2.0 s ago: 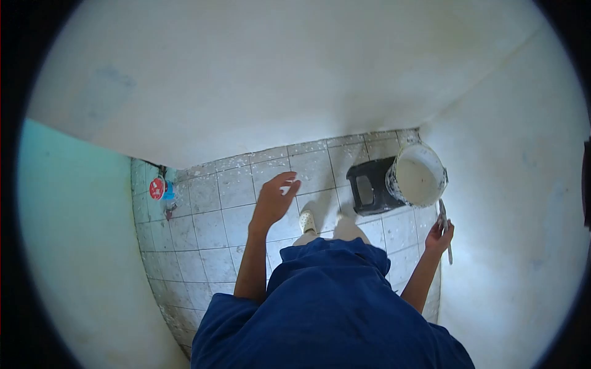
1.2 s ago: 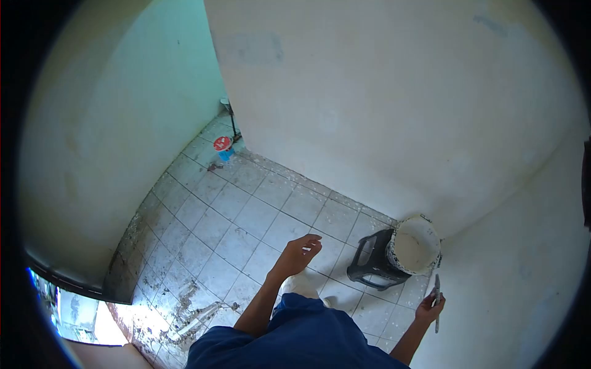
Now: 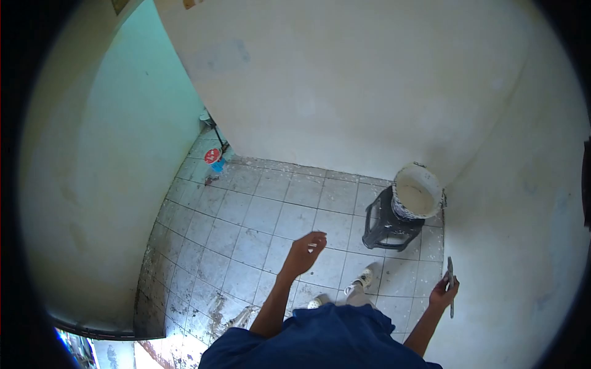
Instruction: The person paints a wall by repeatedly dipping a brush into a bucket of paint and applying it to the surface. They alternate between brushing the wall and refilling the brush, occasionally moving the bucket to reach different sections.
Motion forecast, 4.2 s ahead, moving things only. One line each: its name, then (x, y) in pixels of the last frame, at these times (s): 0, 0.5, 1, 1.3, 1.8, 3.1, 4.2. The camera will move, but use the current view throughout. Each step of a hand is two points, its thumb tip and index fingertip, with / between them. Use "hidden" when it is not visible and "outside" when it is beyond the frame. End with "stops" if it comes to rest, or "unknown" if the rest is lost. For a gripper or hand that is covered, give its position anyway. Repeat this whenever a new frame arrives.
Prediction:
white-handled paintbrush: (451, 282) (470, 228) (461, 230) (463, 215) (454, 201) (420, 213) (362, 203)
white paint bucket: (416, 193) (416, 193) (416, 193) (416, 193) (416, 193) (399, 200) (348, 223)
black plastic stool: (388, 224) (388, 224) (388, 224) (388, 224) hidden (360, 221) hidden
left hand: (324, 241)/(323, 235) (381, 194)/(379, 189) (400, 185)/(399, 182) (406, 192)/(403, 193) (388, 217)/(392, 225) (365, 223)/(372, 228) (318, 228)/(323, 227)
right hand: (457, 277)/(452, 276) (476, 223)/(472, 222) (465, 223)/(461, 223) (466, 209)/(465, 210) (453, 196)/(453, 197) (416, 211)/(417, 210) (357, 205)/(356, 199)

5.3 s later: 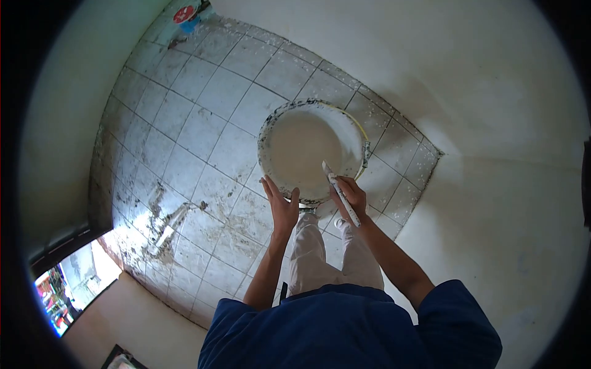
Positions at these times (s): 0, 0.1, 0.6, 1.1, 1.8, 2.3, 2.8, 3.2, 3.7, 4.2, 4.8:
white-handled paintbrush: (339, 191) (341, 188) (346, 183) (445, 160) (584, 199) hidden hidden hidden hidden hidden hidden
white paint bucket: (311, 152) (312, 151) (311, 145) (342, 138) stops
left hand: (297, 190)/(266, 177) (296, 189)/(264, 175) (287, 185)/(260, 175) (364, 177)/(350, 151) (546, 151)/(550, 131) unknown
right hand: (334, 188)/(335, 179) (335, 186)/(338, 177) (339, 178)/(344, 169) (448, 152)/(447, 150) unknown

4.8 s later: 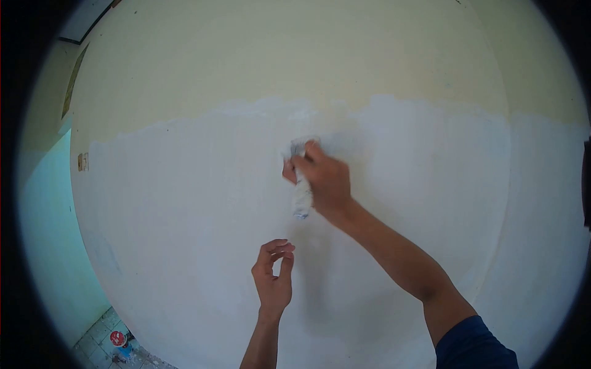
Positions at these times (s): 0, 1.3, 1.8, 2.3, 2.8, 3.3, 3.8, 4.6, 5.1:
white-handled paintbrush: (301, 175) (425, 172) (410, 152) (414, 202) (421, 323) outside outside hidden hidden
left hand: (290, 254)/(286, 243) (372, 283)/(370, 271) (351, 266)/(347, 251) (361, 293)/(359, 282) outside unknown
right hand: (297, 172)/(303, 173) (416, 164)/(422, 168) (397, 145)/(402, 145) (402, 193)/(408, 195) (416, 319)/(421, 313) outside/(389, 367) outside unknown

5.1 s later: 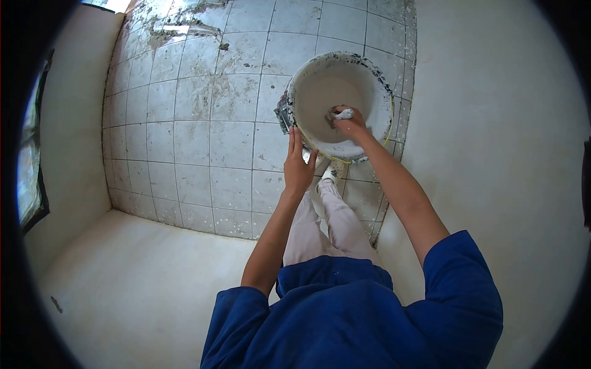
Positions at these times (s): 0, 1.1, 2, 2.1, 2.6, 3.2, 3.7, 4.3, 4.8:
white-handled paintbrush: (340, 115) (375, 150) (454, 208) (468, 251) outside hidden hidden hidden hidden
white paint bucket: (340, 106) (345, 105) (376, 129) (376, 129) hidden hidden hidden hidden hidden
left hand: (316, 151)/(293, 127) (317, 167)/(302, 136) (402, 162)/(408, 141) (497, 157)/(502, 153) unknown
right hand: (334, 120)/(334, 111) (369, 149)/(376, 143) (459, 213)/(460, 210) (473, 253)/(473, 250) outside unknown

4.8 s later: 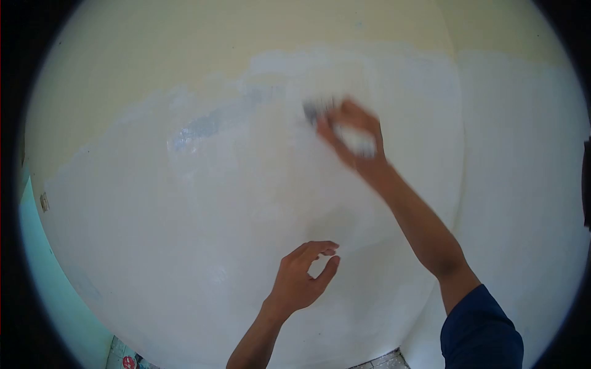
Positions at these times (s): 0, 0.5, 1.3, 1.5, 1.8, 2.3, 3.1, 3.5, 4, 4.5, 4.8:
white-handled paintbrush: (338, 129) (316, 181) (378, 91) (380, 189) (381, 88) (357, 103) (338, 262) (335, 261) (406, 328) (363, 353) outside
left hand: (335, 257)/(336, 247) (290, 253)/(290, 246) (305, 245)/(305, 238) (318, 250)/(319, 243) (347, 242)/(348, 235) (336, 247)/(336, 241) (273, 269)/(273, 264) (298, 290)/(298, 284) (292, 354)/(291, 348) outside unknown
right hand: (323, 120)/(328, 124) (302, 180)/(312, 182) (361, 91)/(369, 90) (365, 185)/(373, 183) (366, 87)/(372, 89) (345, 100)/(352, 104) (327, 252)/(330, 253) (324, 255)/(330, 256) (407, 322)/(412, 316) (361, 351)/(354, 349) outside

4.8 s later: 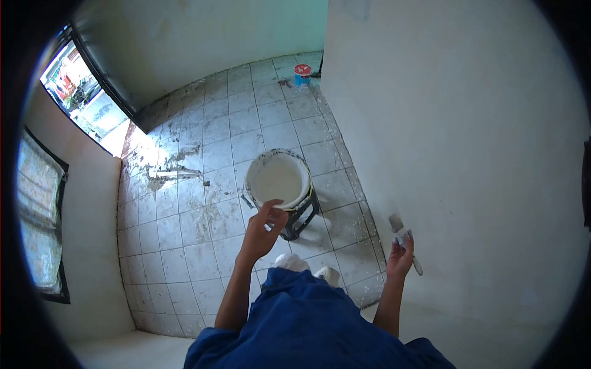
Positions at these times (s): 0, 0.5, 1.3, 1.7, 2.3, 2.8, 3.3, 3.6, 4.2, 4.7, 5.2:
white-handled paintbrush: (404, 242) (328, 204) (298, 182) (288, 184) (284, 192) (291, 178) (300, 196) (302, 192) (312, 171) (478, 322) hidden
left hand: (286, 217)/(282, 202) (223, 210)/(221, 200) (268, 209)/(252, 196) (269, 208)/(249, 190) (268, 206)/(251, 189) (268, 207)/(250, 190) (266, 206)/(250, 188) (264, 209)/(256, 191) (263, 209)/(264, 200) (338, 231)/(349, 220) (488, 280)/(499, 271)
right hand: (409, 238)/(409, 231) (328, 201)/(333, 194) (292, 182)/(296, 178) (284, 188)/(284, 182) (279, 195)/(279, 189) (287, 180)/(290, 175) (296, 195)/(302, 191) (303, 188)/(306, 189) (318, 176)/(318, 174) (484, 324)/(488, 318) unknown

